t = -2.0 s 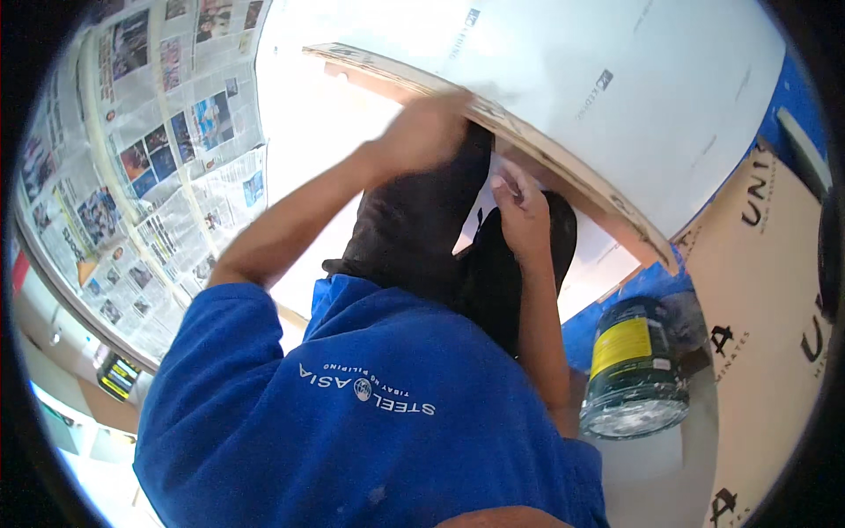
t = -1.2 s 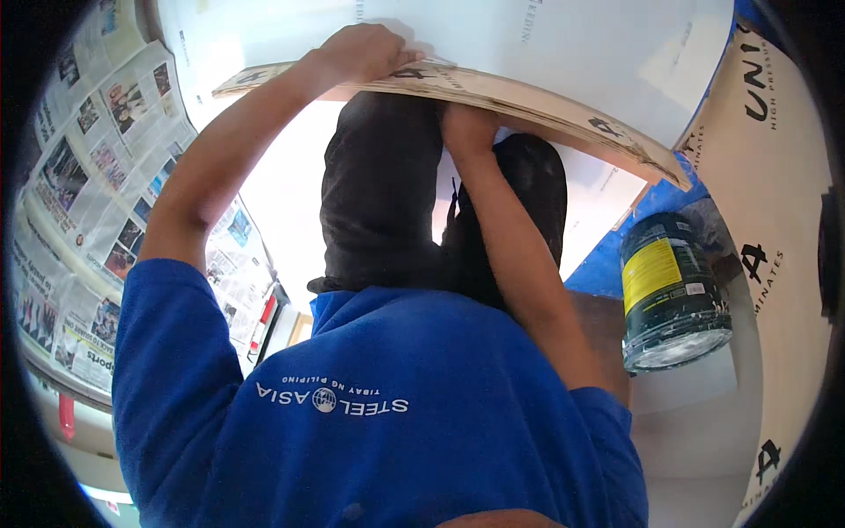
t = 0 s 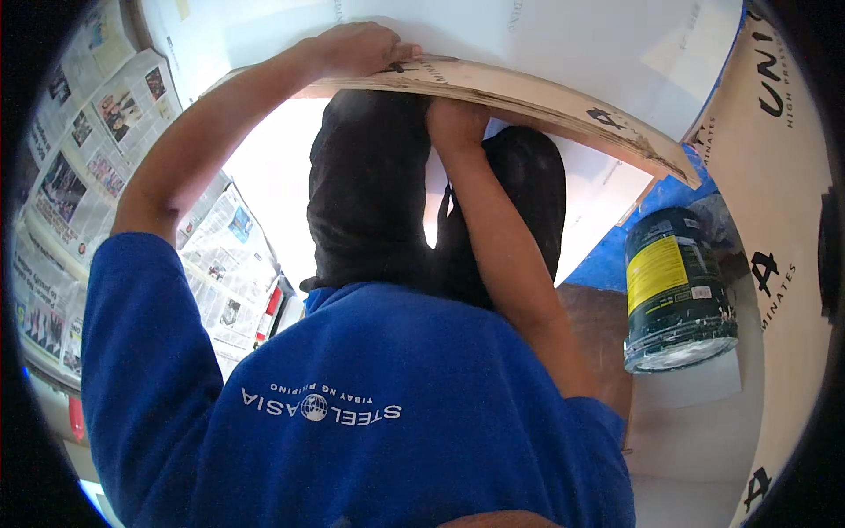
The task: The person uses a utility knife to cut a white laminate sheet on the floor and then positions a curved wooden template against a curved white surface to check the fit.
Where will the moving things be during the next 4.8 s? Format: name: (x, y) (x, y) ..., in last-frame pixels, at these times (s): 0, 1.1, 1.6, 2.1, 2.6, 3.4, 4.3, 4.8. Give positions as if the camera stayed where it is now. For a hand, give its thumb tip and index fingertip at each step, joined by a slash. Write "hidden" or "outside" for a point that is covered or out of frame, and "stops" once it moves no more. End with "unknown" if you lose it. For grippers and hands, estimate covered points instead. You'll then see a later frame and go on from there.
utility knife: (430, 57) (269, 64) (219, 68) (435, 55) (329, 58) (352, 50) (286, 59) (349, 54)
left hand: (420, 49)/(384, 57) (263, 63)/(258, 65) (217, 70)/(209, 72) (422, 49)/(395, 44) (322, 53)/(309, 54) (350, 54)/(327, 49) (278, 58)/(273, 60) (308, 53)/(287, 55)

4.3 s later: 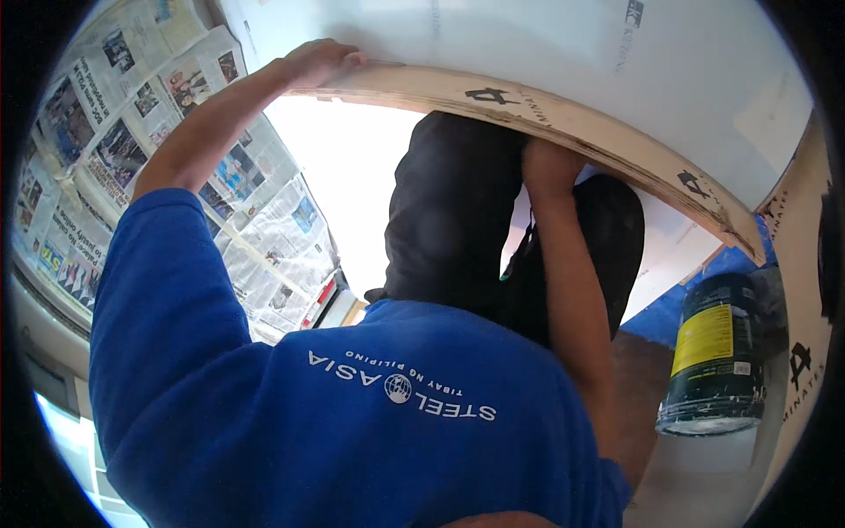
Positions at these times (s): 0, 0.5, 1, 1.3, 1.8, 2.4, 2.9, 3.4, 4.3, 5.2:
utility knife: (372, 61) (441, 67) (528, 87) (409, 63) (436, 66) (472, 73) (371, 65) (374, 64) (370, 61) (400, 71)
left hand: (364, 59)/(358, 60) (399, 62)/(375, 58) (520, 80)/(492, 73) (401, 62)/(385, 61) (362, 68)/(363, 60) (459, 69)/(441, 67) (373, 66)/(362, 66) (363, 58)/(348, 64) (361, 62)/(344, 59) (388, 70)/(366, 72)

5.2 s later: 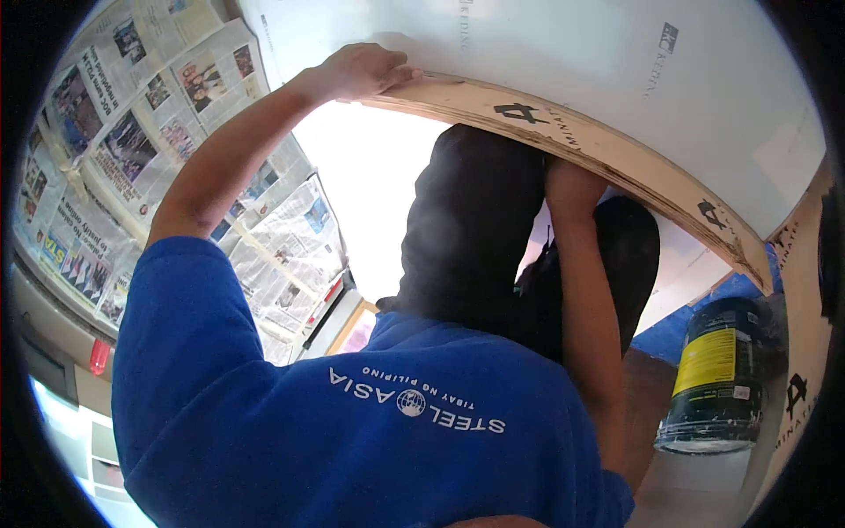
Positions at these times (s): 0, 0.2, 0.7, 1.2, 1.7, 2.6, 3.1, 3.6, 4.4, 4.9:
utility knife: (426, 75) (426, 68) (320, 58) (492, 81) (350, 64) (383, 61) (441, 63) (600, 116) stops
left hand: (414, 74)/(390, 74) (411, 65)/(395, 65) (299, 63)/(305, 59) (481, 75)/(460, 71) (352, 65)/(331, 69) (383, 64)/(372, 64) (426, 61)/(426, 65) (597, 112)/(567, 96) (603, 121)/(567, 105) (599, 114)/(559, 101)

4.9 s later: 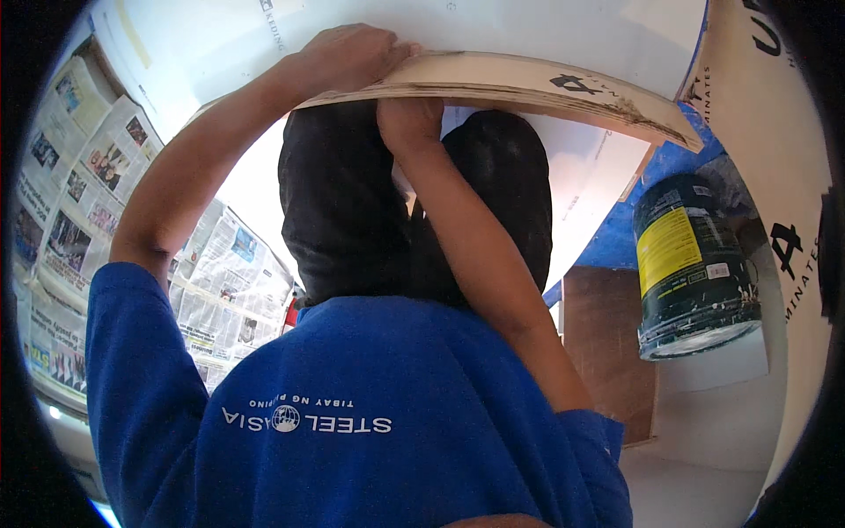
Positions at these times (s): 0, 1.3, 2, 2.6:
utility knife: (426, 51) (421, 11) (530, 54) (335, 61)
left hand: (412, 47)/(379, 54) (400, 17)/(377, 19) (529, 53)/(482, 53) (340, 65)/(314, 73)
right hand: (386, 78)/(401, 52) (429, 85)/(438, 63) (503, 98)/(525, 76) (500, 97)/(525, 75)

